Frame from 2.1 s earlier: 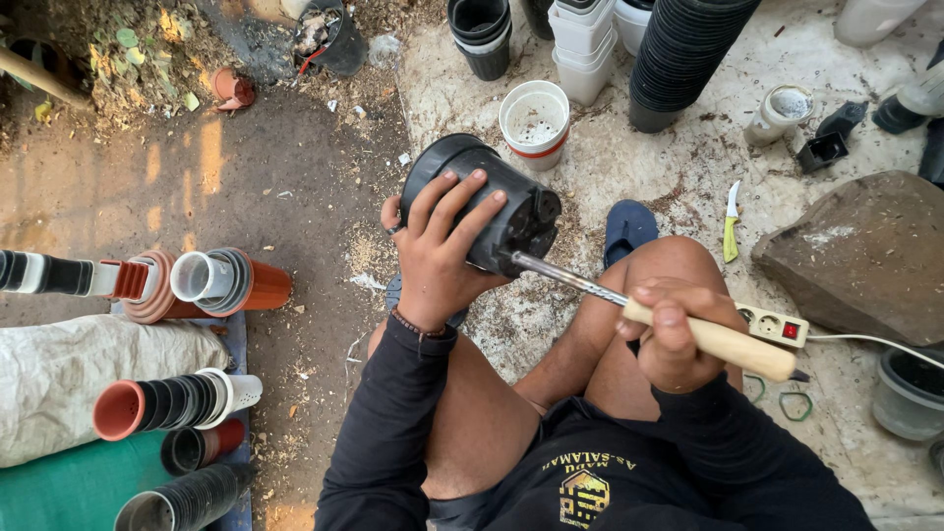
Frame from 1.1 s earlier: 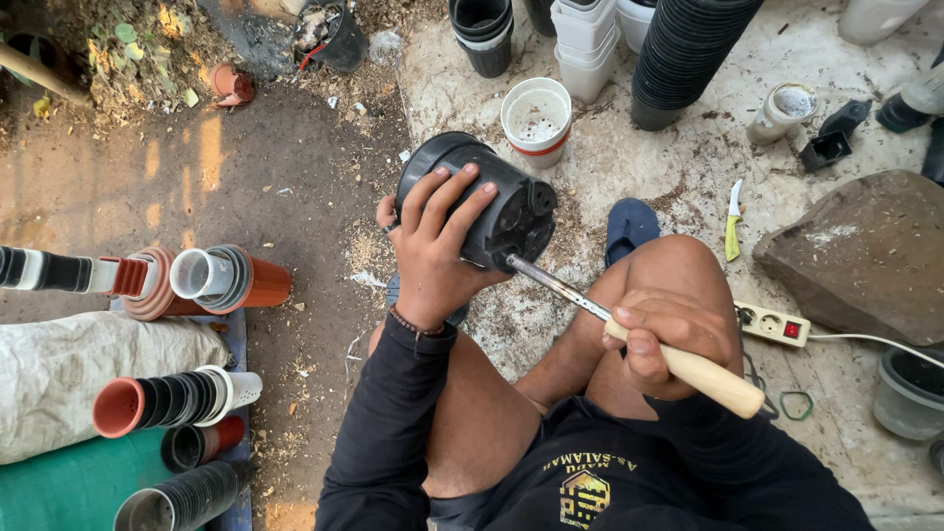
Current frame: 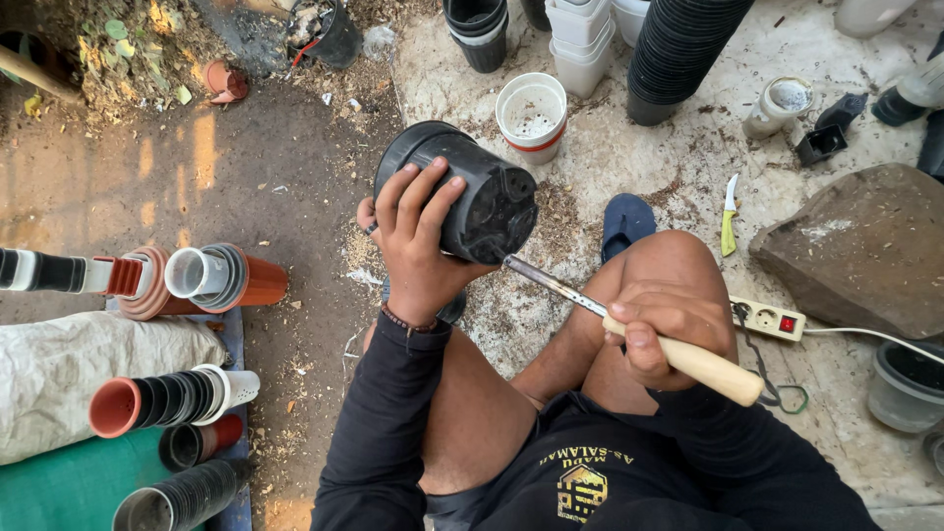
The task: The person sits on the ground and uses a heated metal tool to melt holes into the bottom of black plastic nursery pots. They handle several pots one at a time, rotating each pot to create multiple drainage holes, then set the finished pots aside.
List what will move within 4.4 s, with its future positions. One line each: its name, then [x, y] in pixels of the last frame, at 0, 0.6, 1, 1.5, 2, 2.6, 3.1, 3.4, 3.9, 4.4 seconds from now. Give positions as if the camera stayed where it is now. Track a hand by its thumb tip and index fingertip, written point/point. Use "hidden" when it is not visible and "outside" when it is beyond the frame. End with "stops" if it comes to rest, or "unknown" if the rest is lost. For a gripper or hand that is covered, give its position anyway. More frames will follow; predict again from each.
soldering iron with wooden handle: [625, 323] [620, 321] [624, 317] [651, 317] [686, 250] [637, 202] [802, 202] outside [877, 266] [637, 231]
black plastic nursery pot: [459, 192] [460, 191] [461, 190] [463, 193] [471, 201] [526, 208] [581, 134] outside outside outside
left hand: [501, 253]/[459, 183] [510, 255]/[463, 184] [514, 250]/[461, 186] [506, 248]/[439, 181] [514, 260]/[436, 179] [483, 224]/[491, 178] [537, 143]/[539, 117] outside [603, 19]/outside [382, 309]/[362, 266]
right hand: [637, 321]/[622, 306] [631, 325]/[620, 305] [642, 315]/[624, 303] [681, 321]/[661, 304] [716, 270]/[702, 242] [650, 232]/[650, 197] [814, 223]/[824, 196] outside [894, 293]/[902, 267] [645, 243]/[651, 219]

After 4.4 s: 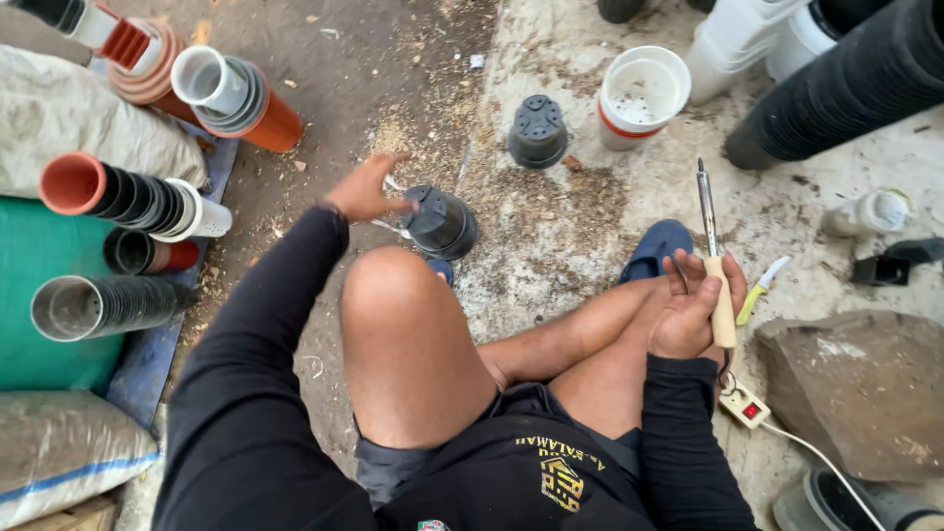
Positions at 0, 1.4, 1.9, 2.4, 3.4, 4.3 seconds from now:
soldering iron with wooden handle: [714, 263] [667, 249] [712, 314] [648, 366] [635, 379] [639, 381]
speckled dark gray plastic pot: [538, 130] [549, 90] [575, 103] [507, 216] [521, 210] [536, 213]
left hand: [412, 209]/[409, 155] [558, 130]/[533, 80] [548, 179]/[581, 68] [507, 256]/[514, 162] [518, 268]/[539, 191] [517, 267]/[540, 191]
right hand: [717, 280]/[732, 258] [669, 260]/[674, 241] [745, 354]/[735, 310] [674, 403]/[666, 355] [649, 414]/[649, 370] [654, 418]/[654, 376]

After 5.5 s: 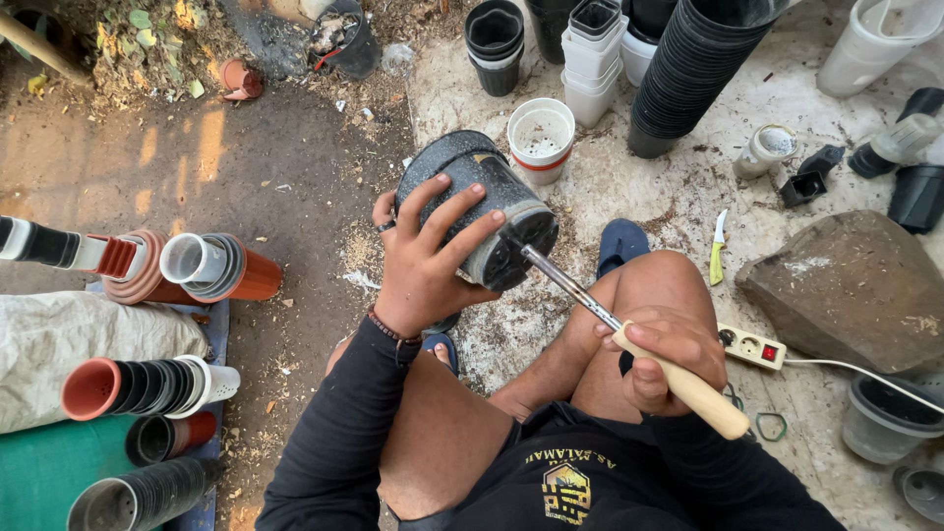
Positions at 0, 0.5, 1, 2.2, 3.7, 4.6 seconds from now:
soldering iron with wooden handle: [625, 335] [626, 333] [622, 333] [642, 329] [675, 319] [651, 328]
left hand: [500, 288]/[499, 218] [503, 289]/[507, 221] [506, 288]/[512, 219] [506, 290]/[508, 224] [494, 294]/[475, 215] [494, 286]/[476, 212]
right hand: [647, 364]/[636, 326] [650, 360]/[635, 323] [636, 359]/[631, 323] [667, 360]/[655, 320] [718, 351]/[699, 307] [670, 367]/[661, 322]

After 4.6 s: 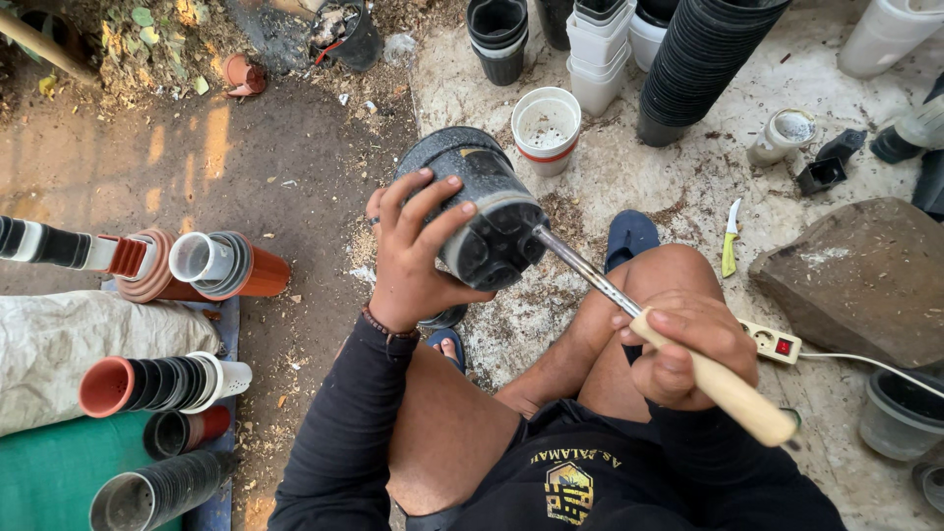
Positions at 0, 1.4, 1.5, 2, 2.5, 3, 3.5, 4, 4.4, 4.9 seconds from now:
soldering iron with wooden handle: [649, 324] [616, 335] [616, 338] [612, 339] [612, 336] [637, 340] [607, 352] [601, 348] [618, 337] [619, 344]
left hand: [492, 281]/[470, 208] [496, 285]/[478, 205] [498, 284]/[481, 207] [498, 294]/[493, 212] [499, 289]/[493, 209] [495, 281]/[478, 197] [494, 282]/[487, 201] [498, 277]/[485, 196] [497, 276]/[477, 194] [495, 270]/[467, 189]
right hand: [669, 365]/[660, 318] [651, 379]/[631, 329] [649, 384]/[629, 332] [637, 373]/[622, 330] [632, 370]/[622, 327] [681, 372]/[653, 331] [626, 373]/[611, 341] [614, 367]/[606, 335] [645, 358]/[625, 323] [639, 358]/[626, 333]

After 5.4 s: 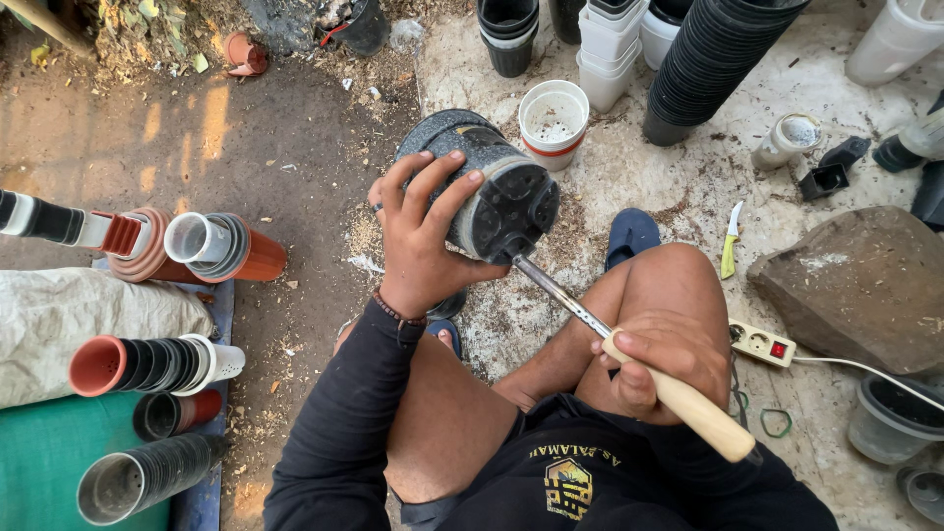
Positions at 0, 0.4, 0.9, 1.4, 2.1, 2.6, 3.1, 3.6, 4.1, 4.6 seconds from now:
soldering iron with wooden handle: [619, 345] [649, 339] [629, 341] [629, 342] [674, 338] [665, 338] [662, 337] [672, 241] [762, 225] [896, 307]
speckled dark gray plastic pot: [478, 186] [475, 185] [478, 186] [477, 187] [485, 194] [486, 197] [488, 197] [525, 212] [613, 210] outside
left hand: [500, 258]/[477, 176] [502, 249]/[456, 174] [507, 257]/[465, 179] [503, 254]/[457, 178] [508, 265]/[460, 186] [511, 274]/[476, 200] [512, 276]/[475, 195] [537, 287]/[509, 194] [563, 212]/[556, 170] outside
right hand: [631, 364]/[626, 334] [669, 369]/[657, 328] [646, 363]/[634, 335] [643, 358]/[632, 332] [704, 373]/[691, 331] [687, 368]/[677, 329] [683, 361]/[677, 330] [682, 281]/[687, 243] [777, 253]/[774, 224] [905, 330]/[914, 310]

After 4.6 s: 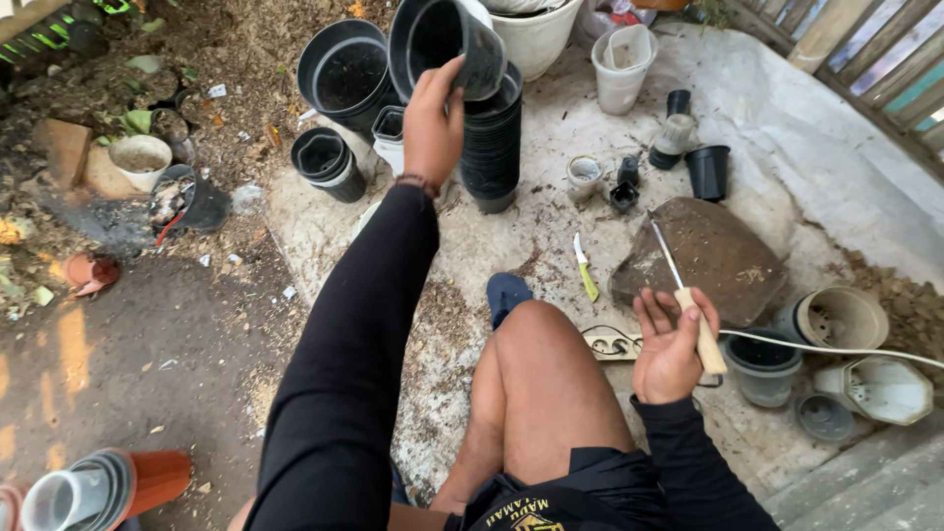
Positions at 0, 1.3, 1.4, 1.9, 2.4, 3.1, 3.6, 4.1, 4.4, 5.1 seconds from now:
soldering iron with wooden handle: [684, 295] [543, 331] [538, 331] [547, 315] [571, 306] [564, 296] [548, 293] [529, 307] [494, 347] [460, 379]
speckled dark gray plastic pot: [447, 44] hidden hidden [491, 94] stops
black plastic nursery pot: [332, 421] [332, 421] [332, 421] [332, 421] [338, 408] [295, 408] [258, 381] [255, 365] [295, 360] [310, 359]
left hand: [457, 93]/[459, 63] [516, 396]/[534, 349] [514, 399]/[529, 351] [459, 396]/[447, 343] [351, 437]/[296, 400] [301, 418]/[238, 410] [286, 405]/[193, 380] [288, 395]/[237, 340] [324, 410]/[276, 346] [356, 424]/[309, 363]
right hand: [697, 311]/[698, 292] [531, 355]/[533, 331] [524, 354]/[527, 331] [537, 334]/[543, 316] [563, 316]/[568, 299] [563, 310]/[571, 291] [564, 305]/[560, 287] [552, 310]/[539, 295] [527, 345]/[503, 333] [483, 389]/[465, 366]

